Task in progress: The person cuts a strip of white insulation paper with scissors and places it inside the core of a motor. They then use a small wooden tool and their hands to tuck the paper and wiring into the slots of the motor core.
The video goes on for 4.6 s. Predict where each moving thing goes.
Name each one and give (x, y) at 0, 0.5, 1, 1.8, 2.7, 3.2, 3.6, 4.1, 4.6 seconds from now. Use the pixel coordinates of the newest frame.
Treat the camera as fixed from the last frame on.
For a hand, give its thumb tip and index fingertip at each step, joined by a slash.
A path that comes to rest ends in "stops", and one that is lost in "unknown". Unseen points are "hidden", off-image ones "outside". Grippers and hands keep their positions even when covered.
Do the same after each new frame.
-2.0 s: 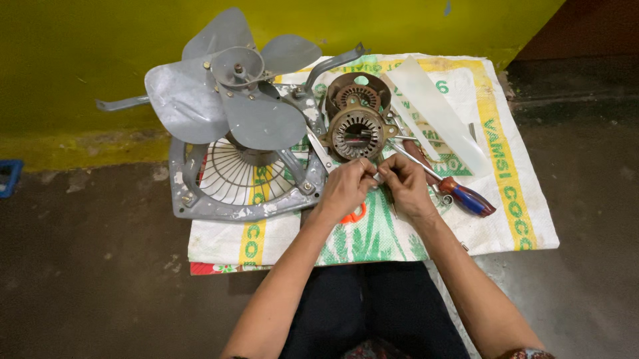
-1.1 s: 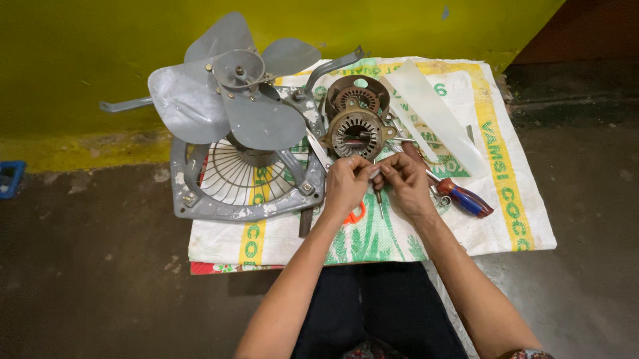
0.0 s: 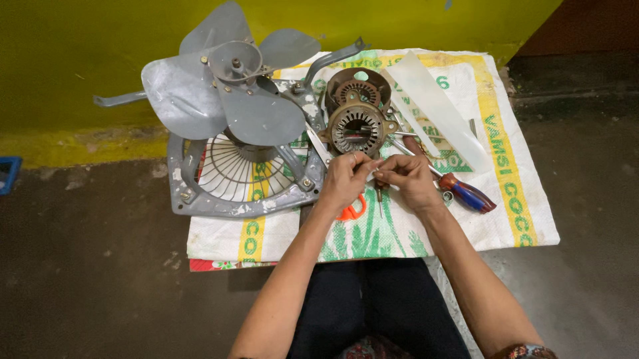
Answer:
small brown pointed tool: (379, 185) (379, 185) (379, 185) (404, 160) (419, 154) stops
left hand: (376, 166)/(374, 168) (376, 165)/(370, 166) (375, 164)/(371, 167) (376, 171)/(377, 170) (376, 200)/(379, 180) (377, 201)/(383, 179) stops
right hand: (377, 175)/(378, 173) (378, 177)/(382, 177) (376, 177)/(381, 180) (402, 177)/(398, 164) (395, 166)/(406, 141) stops

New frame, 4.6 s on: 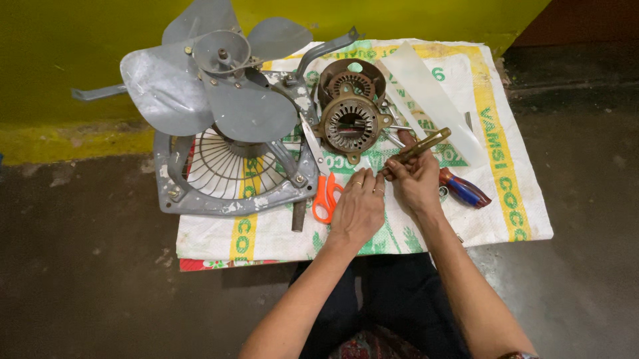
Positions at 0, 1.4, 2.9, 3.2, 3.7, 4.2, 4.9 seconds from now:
small brown pointed tool: (416, 150) (413, 149) (415, 172) (415, 172) (410, 176) stops
right hand: (389, 162)/(400, 135) (388, 161)/(402, 134) (388, 169)/(391, 168) (387, 169)/(392, 170) (385, 170)/(389, 172) stops

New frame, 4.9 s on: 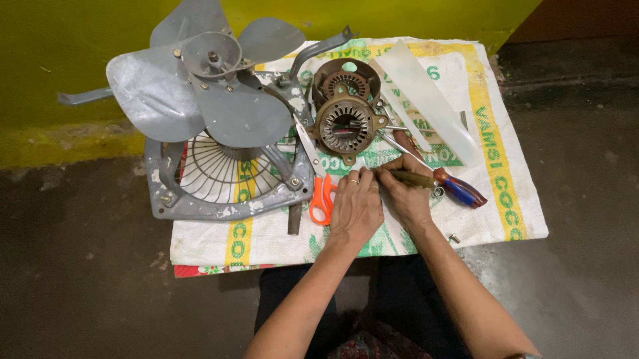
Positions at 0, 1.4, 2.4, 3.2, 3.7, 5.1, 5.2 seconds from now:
left hand: (374, 196)/(371, 182) (374, 197)/(371, 181) (367, 173)/(367, 165) (366, 171)/(361, 179) stops

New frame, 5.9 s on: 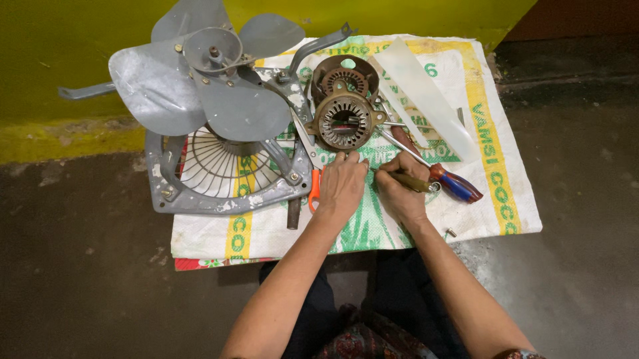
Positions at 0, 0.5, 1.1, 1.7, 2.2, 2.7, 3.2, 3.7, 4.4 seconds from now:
small white insulation paper strip: hidden hidden (366, 163) (360, 164) (357, 164) (357, 167) (357, 168) (354, 150) hidden
small brown pointed tool: (402, 177) (413, 165) (402, 145) stops
left hand: (364, 167)/(360, 170) (368, 175)/(362, 165) (365, 160)/(364, 159) (360, 156)/(360, 155) (356, 161)/(355, 158) (353, 165)/(354, 158) (356, 165)/(358, 159) (355, 143)/(355, 143) (369, 96)/(348, 74)
right hand: (381, 172)/(384, 175) (385, 167)/(387, 166) (373, 171)/(373, 164) (366, 165)/(365, 157) (363, 171)/(362, 158) (364, 171)/(366, 165) (362, 169)/(362, 167) (358, 153)/(358, 151) (369, 155)/(368, 154)

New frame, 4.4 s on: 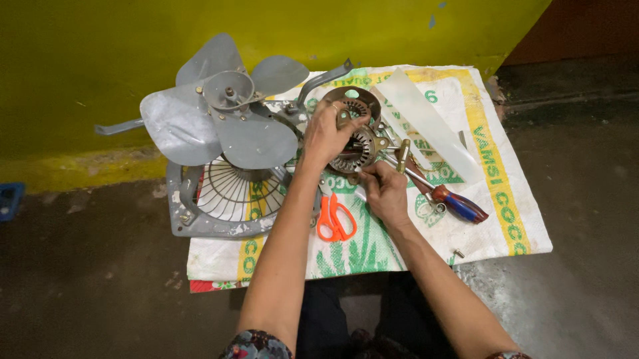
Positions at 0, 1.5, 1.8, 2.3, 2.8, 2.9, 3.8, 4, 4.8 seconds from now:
slotted motor core with mounting lugs: (350, 149) (350, 155) (350, 154) (350, 155) (351, 154) (351, 153) (350, 156) (350, 156) (345, 164)
left hand: (363, 120)/(342, 101) (376, 136)/(371, 132) (376, 137)/(373, 133) (376, 138)/(371, 134) (376, 138)/(372, 134) (376, 138)/(373, 134) (374, 141)/(373, 136) (374, 141)/(373, 136) (377, 143)/(368, 139)

